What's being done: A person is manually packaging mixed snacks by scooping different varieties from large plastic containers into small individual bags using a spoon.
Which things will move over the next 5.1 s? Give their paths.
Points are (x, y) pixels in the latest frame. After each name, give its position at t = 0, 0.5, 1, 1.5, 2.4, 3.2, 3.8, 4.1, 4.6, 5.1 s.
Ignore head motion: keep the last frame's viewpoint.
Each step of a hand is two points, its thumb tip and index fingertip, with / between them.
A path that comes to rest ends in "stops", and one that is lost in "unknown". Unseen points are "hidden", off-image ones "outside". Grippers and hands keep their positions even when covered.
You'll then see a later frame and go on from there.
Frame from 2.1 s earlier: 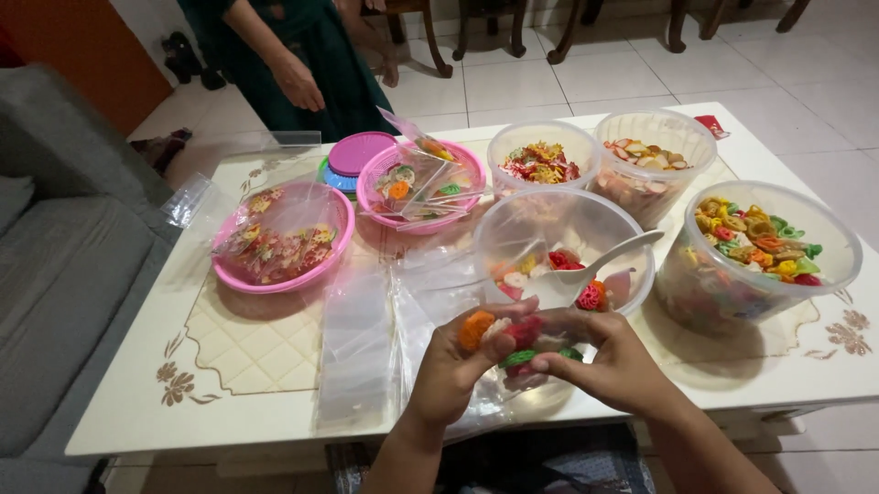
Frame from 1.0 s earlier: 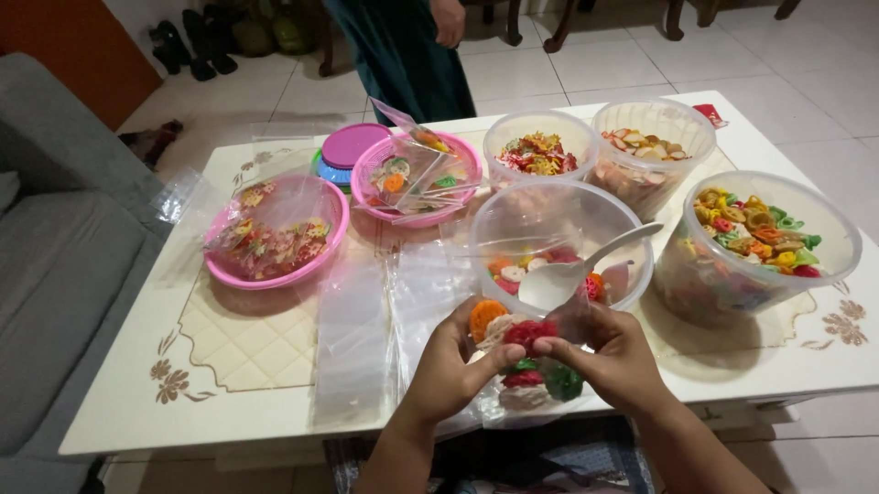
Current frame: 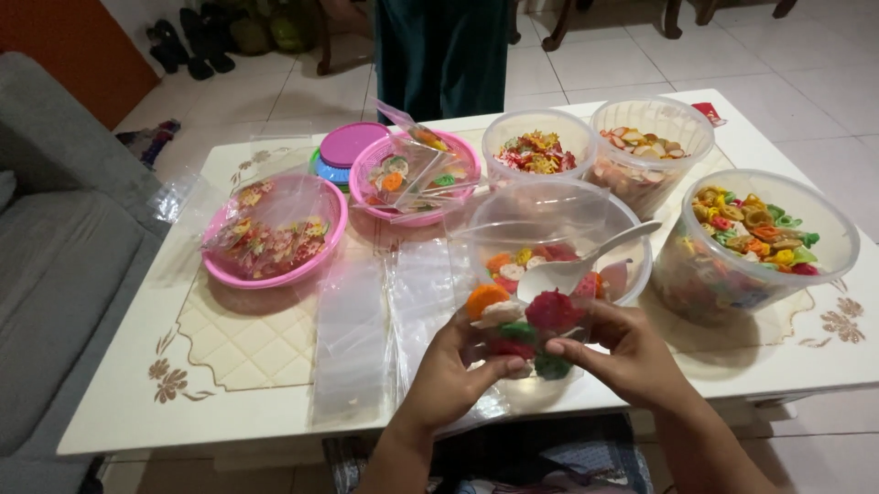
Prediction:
small clear zip bag of colorful snacks: (527, 316) (507, 382) (475, 380) (456, 373) (456, 379) (453, 380) (490, 390) (493, 391) (490, 391) (486, 392)
white plastic spoon: (580, 266) (580, 266) (575, 268) (556, 234) (523, 257) (555, 237) (575, 233) (582, 236) (584, 244) (565, 249)
left hand: (525, 366)/(515, 310) (435, 399)/(511, 278) (471, 383)/(473, 304) (461, 381)/(462, 310) (459, 383)/(461, 317) (456, 382)/(461, 317) (502, 383)/(506, 325) (504, 383)/(510, 326) (502, 385)/(507, 329) (498, 382)/(503, 327)
right hand: (549, 350)/(540, 315) (533, 397)/(521, 379) (600, 260)/(584, 228) (570, 219)/(570, 223) (544, 247)/(535, 248) (584, 237)/(572, 226) (620, 241)/(612, 229) (625, 241)/(617, 230) (623, 245)/(614, 238) (614, 254)/(605, 248)

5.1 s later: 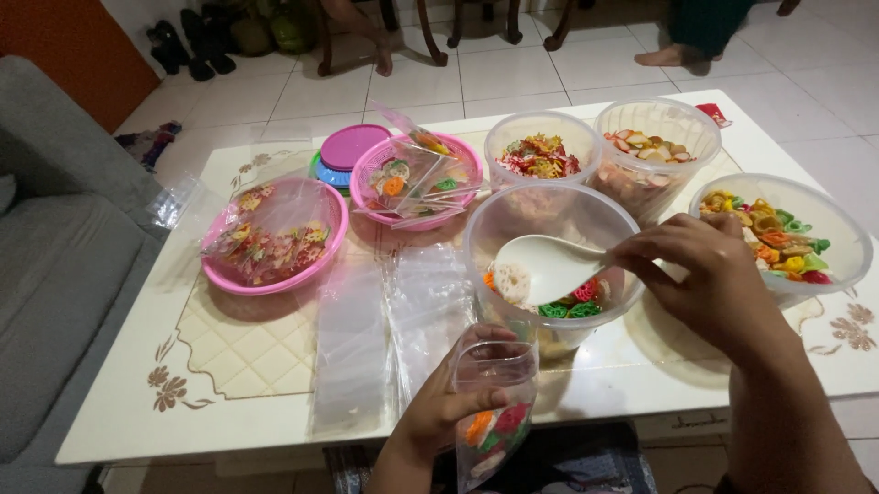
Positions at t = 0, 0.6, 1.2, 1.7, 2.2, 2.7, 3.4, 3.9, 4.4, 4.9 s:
small clear zip bag of colorful snacks: (493, 409) (497, 416) (497, 420) (491, 419) (492, 428) (481, 411) (487, 404) (493, 399) (483, 396) (480, 396)
white plastic spoon: (574, 262) (588, 225) (580, 244) (584, 244) (589, 245) (563, 250) (560, 240) (566, 247) (573, 242) (541, 250)
left hand: (505, 399)/(509, 341) (505, 410)/(511, 342) (504, 415)/(515, 351) (496, 406)/(505, 348) (492, 417)/(508, 351) (485, 402)/(498, 342) (490, 391)/(501, 335) (489, 378)/(510, 326) (462, 374)/(490, 318) (458, 376)/(490, 327)
right hand: (624, 266)/(615, 259) (622, 211)/(604, 217) (598, 228)/(604, 242) (555, 243)/(573, 245) (596, 228)/(612, 235) (583, 227)/(570, 236) (593, 238)/(580, 224) (610, 245)/(608, 243) (600, 226)/(585, 227) (560, 235)/(556, 237)

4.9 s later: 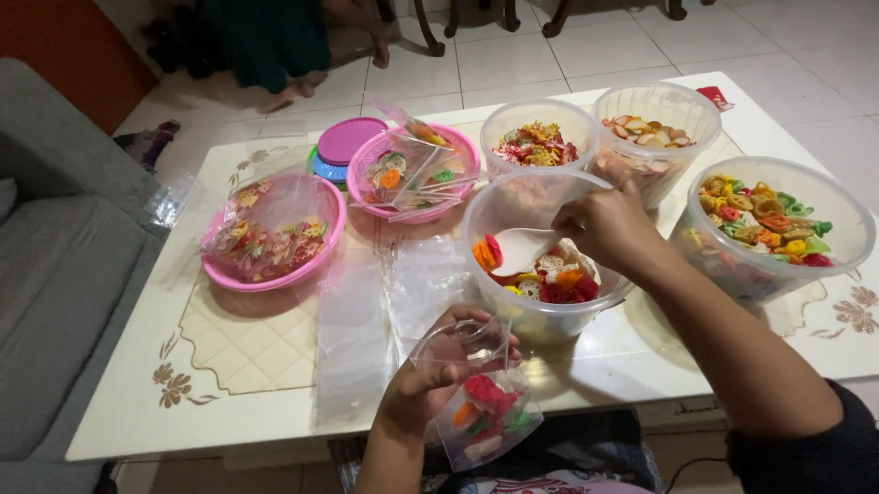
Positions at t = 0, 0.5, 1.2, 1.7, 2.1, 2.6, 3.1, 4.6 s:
small clear zip bag of colorful snacks: (479, 392) (479, 393) (503, 388) (520, 333) (534, 314) (523, 312) (521, 316) (540, 303)
white plastic spoon: (541, 243) (563, 220) (577, 235) (563, 251) stops
left hand: (456, 373)/(489, 323) (461, 374)/(488, 324) (486, 362)/(518, 314) (450, 304)/(495, 240) (534, 349)/(527, 284) (516, 319)/(509, 280) (516, 324)/(509, 301) (533, 363)/(526, 320)
right hand: (560, 228)/(556, 230) (593, 213)/(583, 202) (615, 231)/(606, 219) (554, 384)/(529, 311) (550, 335)/(550, 324) (537, 351)/(537, 322) (532, 367)/(536, 340) (560, 344)/(557, 291)

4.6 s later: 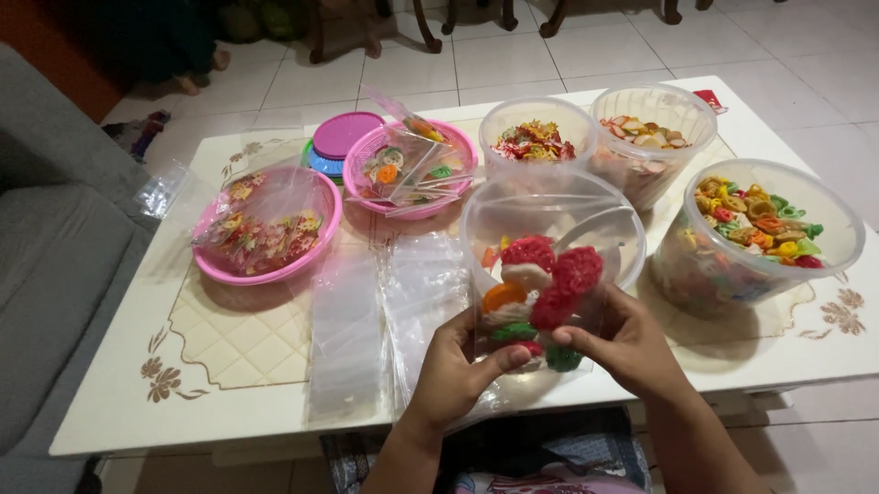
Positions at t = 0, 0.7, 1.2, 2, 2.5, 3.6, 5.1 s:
small clear zip bag of colorful snacks: (538, 295) (532, 287) (531, 284) (530, 287) (542, 309) (540, 323) (538, 337)
right hand: (557, 336)/(555, 284) (549, 356)/(531, 331) (560, 333)/(529, 330) (552, 346)/(538, 344) (561, 340)/(546, 308) (552, 352)/(543, 331) (567, 325)/(562, 311)

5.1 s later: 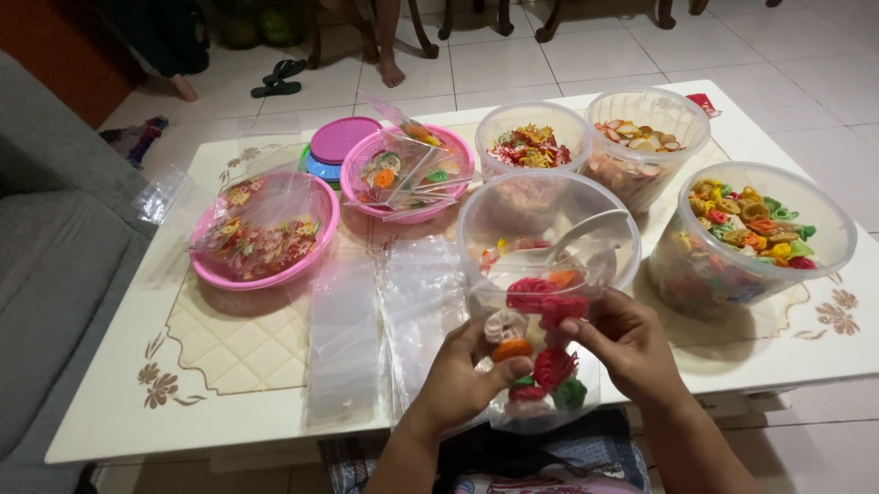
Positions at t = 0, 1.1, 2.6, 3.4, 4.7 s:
small clear zip bag of colorful snacks: (536, 338) (523, 324) (510, 290) (503, 296) (533, 325)
left hand: (534, 362)/(524, 325) (519, 347)/(515, 321) (534, 364)/(530, 328) (522, 365)/(504, 292) (528, 353)/(532, 322)
right hand: (564, 326)/(559, 312) (559, 337)/(547, 297) (545, 375)/(533, 297) (552, 346)/(519, 330) (544, 355)/(545, 285)

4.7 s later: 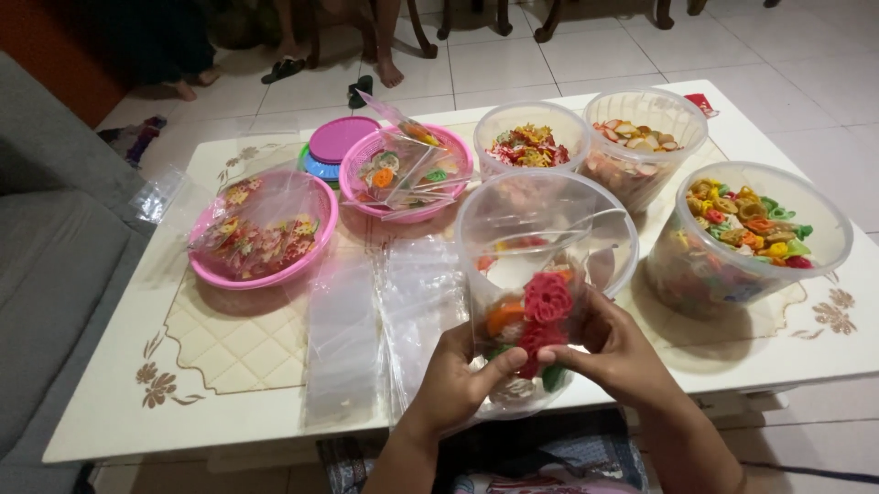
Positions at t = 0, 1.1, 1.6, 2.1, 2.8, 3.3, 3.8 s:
small clear zip bag of colorful snacks: (530, 324) (544, 356) (542, 356) (539, 367) (542, 382) (535, 381) (526, 386)
left hand: (525, 351)/(529, 321) (540, 369)/(535, 333) (539, 362)/(532, 324) (528, 339)/(531, 326) (541, 355)/(543, 357) (542, 356)/(537, 347) (502, 358)/(497, 364)
right hand: (541, 353)/(542, 284) (554, 358)/(567, 340) (576, 307)/(567, 304) (567, 331)/(562, 316) (549, 353)/(547, 350) (547, 351)/(544, 340) (560, 355)/(565, 353)

